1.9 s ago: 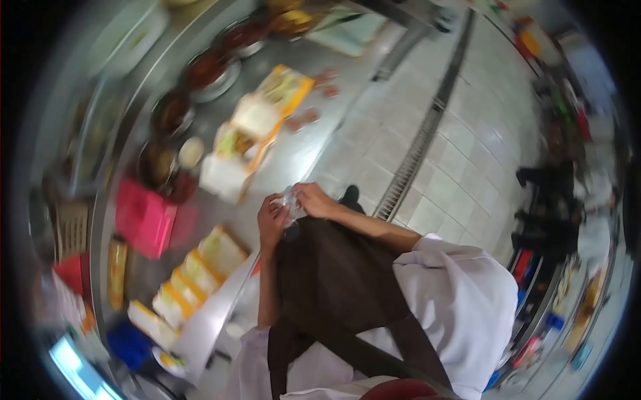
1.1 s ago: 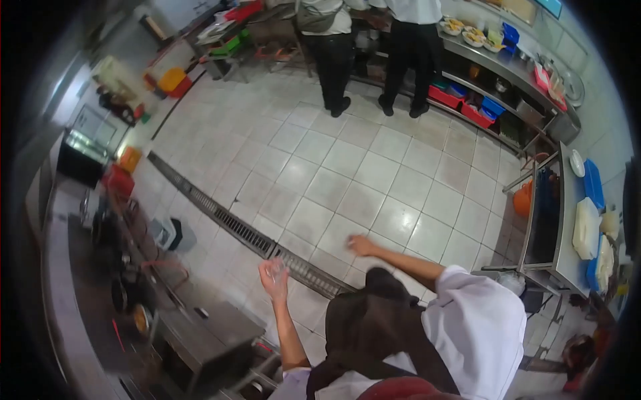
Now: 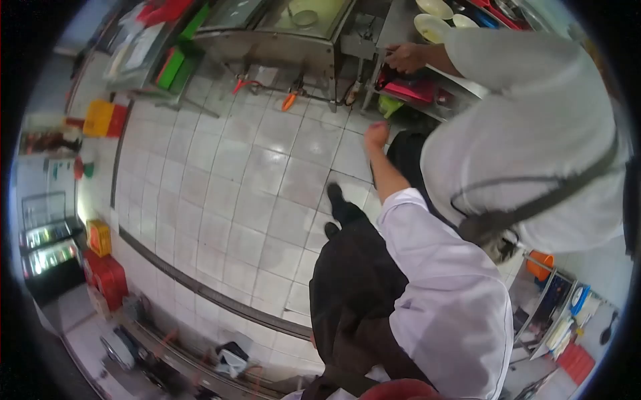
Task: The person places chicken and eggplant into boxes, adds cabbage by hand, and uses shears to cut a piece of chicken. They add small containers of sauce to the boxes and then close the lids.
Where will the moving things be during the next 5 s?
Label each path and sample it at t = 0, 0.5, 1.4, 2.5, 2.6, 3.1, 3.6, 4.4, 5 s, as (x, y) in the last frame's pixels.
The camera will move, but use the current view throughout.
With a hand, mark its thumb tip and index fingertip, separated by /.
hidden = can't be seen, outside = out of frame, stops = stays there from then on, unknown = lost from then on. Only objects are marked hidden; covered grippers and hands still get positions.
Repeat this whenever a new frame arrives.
clear plastic sauce cup with hinged lid: hidden hidden hidden (257, 54) (265, 47) outside outside outside (115, 325)
small plastic bag of orange-brown sauce: hidden hidden hidden (333, 89) (335, 84) (304, 34) outside outside (117, 266)
left hand: (286, 304)/(284, 305) (255, 235)/(251, 238) (244, 209)/(237, 209) (301, 111)/(321, 88) (302, 106)/(318, 83) (283, 52)/(295, 30) (272, 13)/outside (285, 10)/outside (139, 270)/(123, 274)
right hand: (374, 120)/(375, 122) (390, 57)/(390, 59) (389, 63)/(391, 66) (349, 91)/(346, 84) (350, 85)/(347, 78) (306, 39)/(315, 29) (503, 36)/(501, 37) (485, 43)/(493, 52) (181, 130)/(181, 132)

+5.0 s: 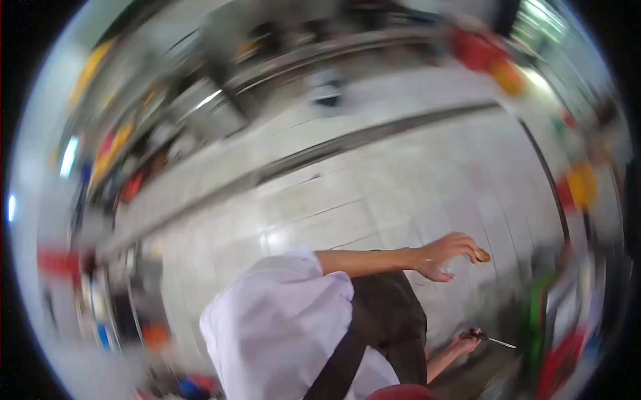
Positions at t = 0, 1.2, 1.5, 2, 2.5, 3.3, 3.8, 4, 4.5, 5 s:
clear plastic sauce cup with hinged lid: (456, 263) (145, 147) (135, 140) (139, 130) stops
small plastic bag of orange-brown sauce: (482, 256) (153, 126) (152, 122) (146, 120) (143, 121) (141, 122) (146, 123) stops
black-handled kitchen shears: (485, 337) (151, 120) (150, 114) (147, 111) (144, 112) (142, 112) (146, 114) (150, 112) (157, 121) (152, 116)
left hand: (453, 270)/(472, 253) (148, 141)/(140, 144) (137, 137)/(131, 138) (141, 127)/(136, 126) (141, 139)/(141, 138) (139, 126)/(138, 121) (142, 123)/(141, 119) stops
right hand: (479, 330)/(479, 326) (150, 120)/(150, 119) (150, 115)/(149, 114) (143, 116)/(144, 114) (140, 118)/(141, 115) (138, 118)/(139, 115) (143, 116)/(143, 115) (145, 117)/(147, 115) (158, 118)/(158, 116) (150, 118)/(153, 113)

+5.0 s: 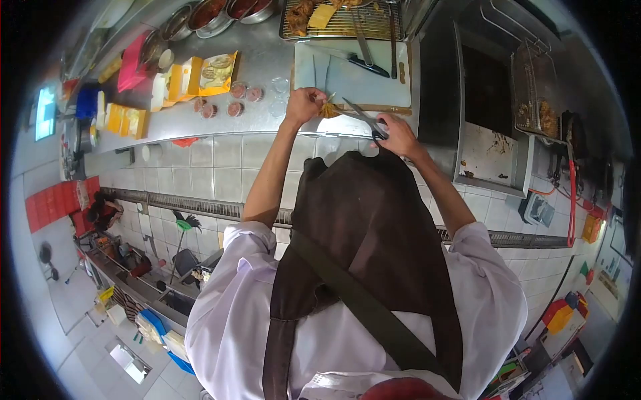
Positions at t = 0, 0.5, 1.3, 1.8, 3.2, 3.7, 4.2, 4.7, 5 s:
small plastic bag of orange-brown sauce: (329, 109) (335, 107) (339, 97) (335, 98) (246, 135) (276, 117) (282, 94) stops
black-handled kitchen shears: (368, 120) (354, 111) (375, 91) (379, 87) stops
left hand: (324, 97)/(324, 93) (334, 93)/(335, 92) (291, 98)/(288, 95) (243, 203)/(243, 204) (237, 148)/(232, 134) (270, 122)/(273, 116) (276, 99)/(280, 95) stops
right hand: (373, 140)/(379, 116) (362, 123)/(362, 101) (381, 101)/(387, 86) (342, 91)/(343, 89) (249, 127)/(249, 125) (277, 112)/(280, 109) (284, 85)/(286, 83) (284, 82)/(288, 78) (281, 83)/(288, 78)

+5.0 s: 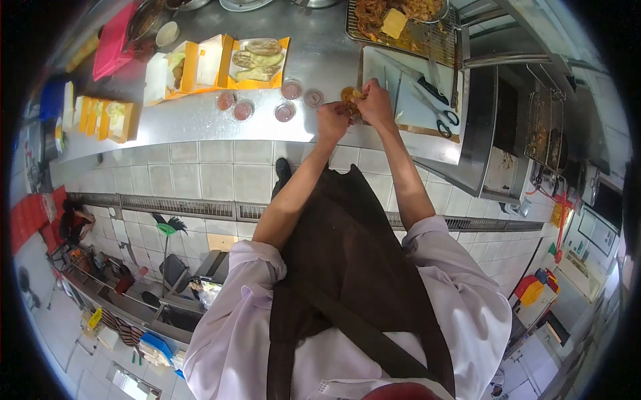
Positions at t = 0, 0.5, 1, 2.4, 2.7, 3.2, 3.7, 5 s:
left hand: (346, 108)/(349, 102) (345, 101)/(342, 96) (348, 95)/(346, 92) (347, 87)/(346, 83) (349, 88)/(349, 84) (351, 86)/(354, 84) (358, 92)/(350, 87) (349, 87)/(353, 86)
right hand: (354, 93)/(363, 89) (359, 97)/(360, 91) (364, 89)/(362, 88) (364, 94)/(363, 90) (364, 91)/(361, 88) (367, 90)/(365, 87) (362, 91)/(354, 87) (356, 94)/(357, 91)

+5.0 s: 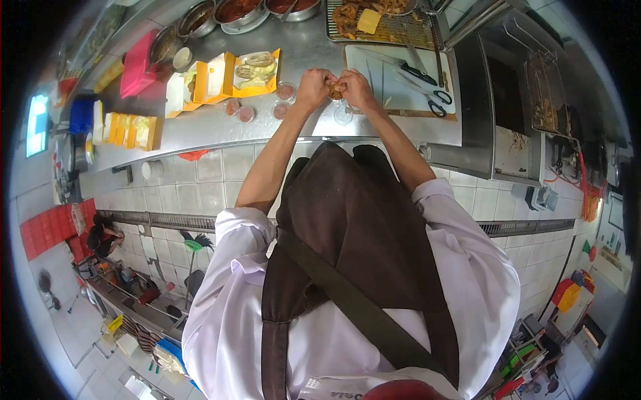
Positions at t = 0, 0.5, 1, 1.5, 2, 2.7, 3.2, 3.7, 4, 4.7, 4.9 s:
small plastic bag of orange-brown sauce: (335, 91) (334, 90) (341, 96) (229, 193) hidden hidden hidden hidden hidden hidden hidden
left hand: (330, 78)/(334, 77) (326, 81)/(330, 79) (326, 116)/(333, 110) (247, 263)/(242, 256) (277, 340)/(275, 335) (259, 286)/(263, 277) (322, 112)/(325, 87) (339, 100)/(331, 75) (339, 98)/(330, 77) (338, 93)/(329, 76) (335, 91)/(330, 79)
right hand: (340, 85)/(340, 82) (350, 80)/(350, 77) (340, 90)/(341, 88) (227, 195)/(227, 190) (224, 314)/(219, 305) (333, 177)/(332, 161) (346, 114)/(358, 109) (353, 101)/(356, 94) (347, 88)/(351, 83) (339, 85)/(347, 83) (339, 85)/(348, 85)

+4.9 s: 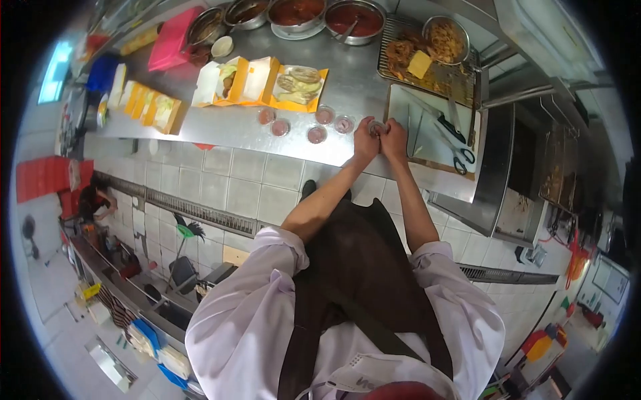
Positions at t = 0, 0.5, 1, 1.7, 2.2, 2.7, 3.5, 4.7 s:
clear plastic sauce cup with hinged lid: (376, 128) (371, 133) (371, 133) (368, 132) (367, 133) (362, 138) (372, 124) (353, 110)
left hand: (373, 128)/(371, 115) (369, 124)/(370, 124) (366, 120)/(367, 117) (361, 122)/(363, 116) (362, 121)/(364, 114) (359, 128)/(362, 120) (349, 139)/(341, 122) (264, 216)/(264, 201)
right hand: (378, 124)/(386, 125) (372, 126)/(379, 129) (374, 125)/(373, 122) (367, 117)/(372, 120) (371, 116)/(373, 121) (362, 127)/(365, 123) (375, 117)/(377, 113) (318, 204)/(305, 193)

